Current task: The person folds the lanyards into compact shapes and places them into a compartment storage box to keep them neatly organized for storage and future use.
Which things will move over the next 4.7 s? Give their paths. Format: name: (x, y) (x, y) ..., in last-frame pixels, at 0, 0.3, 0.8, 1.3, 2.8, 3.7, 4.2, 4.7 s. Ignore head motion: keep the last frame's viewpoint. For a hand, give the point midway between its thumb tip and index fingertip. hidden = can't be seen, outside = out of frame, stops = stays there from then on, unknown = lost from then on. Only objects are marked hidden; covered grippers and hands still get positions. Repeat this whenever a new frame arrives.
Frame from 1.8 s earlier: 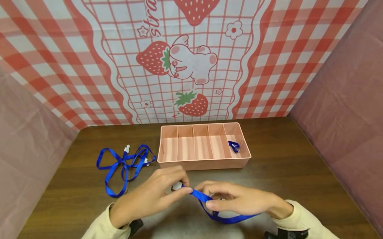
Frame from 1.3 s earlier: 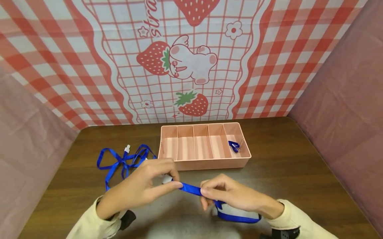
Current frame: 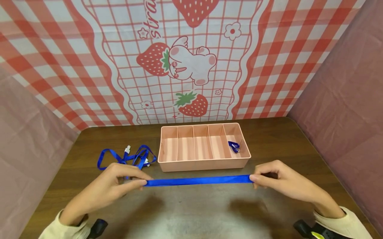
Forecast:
blue lanyard with white clip: (199, 181) (200, 179) (204, 178) (208, 178) (201, 179) (207, 194) (207, 205) (211, 201)
left hand: (151, 182) (142, 181) (136, 182) (143, 184) (122, 183) (153, 190) (184, 197) (217, 199)
right hand: (258, 182) (270, 183) (282, 175) (283, 167) (282, 174) (279, 184) (257, 189) (233, 191)

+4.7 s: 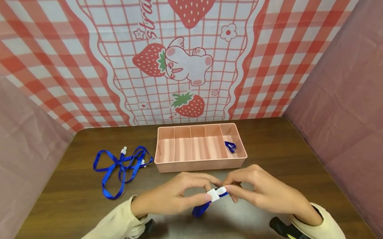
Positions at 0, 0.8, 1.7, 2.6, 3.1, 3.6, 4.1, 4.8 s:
blue lanyard with white clip: (208, 201) (206, 195) (211, 190) (209, 194) (203, 204) (197, 213) (200, 215) (206, 187)
left hand: (213, 199) (217, 195) (217, 191) (190, 200) (170, 218) (161, 231) (174, 227) (206, 183)
right hand: (229, 191) (220, 185) (223, 188) (243, 191) (247, 194) (238, 201) (228, 202) (206, 184)

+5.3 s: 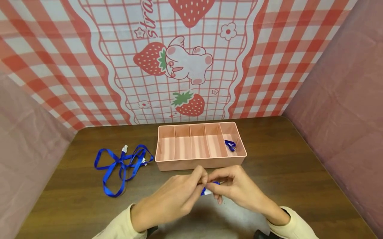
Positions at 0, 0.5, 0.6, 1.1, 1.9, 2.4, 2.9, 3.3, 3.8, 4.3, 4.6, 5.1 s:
blue lanyard with white clip: (207, 189) (200, 187) (200, 185) (201, 179) (205, 182) (206, 188) (206, 190) (208, 191) (207, 191) (202, 203) (202, 200) (204, 191)
left hand: (209, 183) (201, 185) (200, 184) (201, 177) (207, 179) (209, 188) (200, 189) (195, 199) (195, 193) (194, 215) (194, 209) (203, 194)
right hand: (209, 185) (206, 178) (206, 177) (209, 176) (216, 178) (220, 184) (221, 186) (225, 187) (223, 189) (217, 197) (213, 196) (204, 190)

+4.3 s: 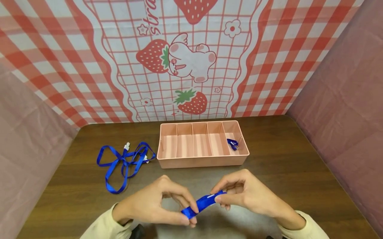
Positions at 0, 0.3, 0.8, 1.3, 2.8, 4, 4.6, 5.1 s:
blue lanyard with white clip: (203, 202) (204, 199) (205, 190) (201, 182) (213, 172) (212, 142) (213, 147) (214, 145)
left hand: (196, 214) (196, 208) (205, 193) (206, 181) (197, 174) (184, 167) (173, 159) (139, 165)
right hand: (219, 197) (215, 196) (206, 190) (209, 179) (223, 172) (218, 140) (218, 143) (193, 165)

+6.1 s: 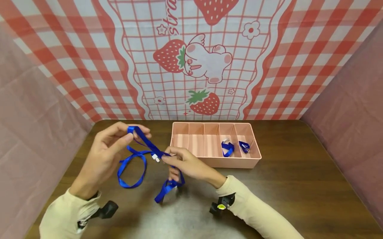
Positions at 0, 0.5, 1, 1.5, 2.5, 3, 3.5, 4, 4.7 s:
blue lanyard with white clip: (159, 155) (169, 149) (182, 153) (217, 196) (203, 161) (193, 159) (190, 164) (201, 159) (229, 191)
left hand: (138, 135) (109, 138) (132, 149) (225, 173) (143, 147) (120, 147) (104, 152) (132, 145) (167, 153)
right hand: (168, 162) (212, 163) (235, 151) (218, 175) (243, 169) (271, 169) (286, 172) (281, 168) (272, 180)

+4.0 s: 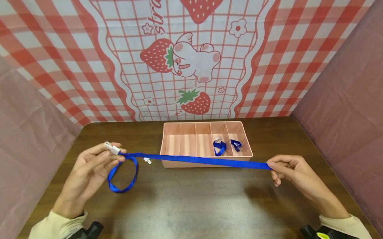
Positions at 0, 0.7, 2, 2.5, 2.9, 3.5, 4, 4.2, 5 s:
blue lanyard with white clip: (190, 159) (220, 190) (226, 211) (207, 160) (197, 166) (189, 172) (199, 188) (200, 194) (207, 199)
left hand: (118, 148) (156, 155) (209, 165) (151, 137) (129, 149) (114, 157) (143, 175) (153, 180) (202, 195)
right hand: (271, 166) (262, 178) (274, 199) (282, 182) (279, 180) (275, 182) (273, 183) (268, 185) (232, 190)

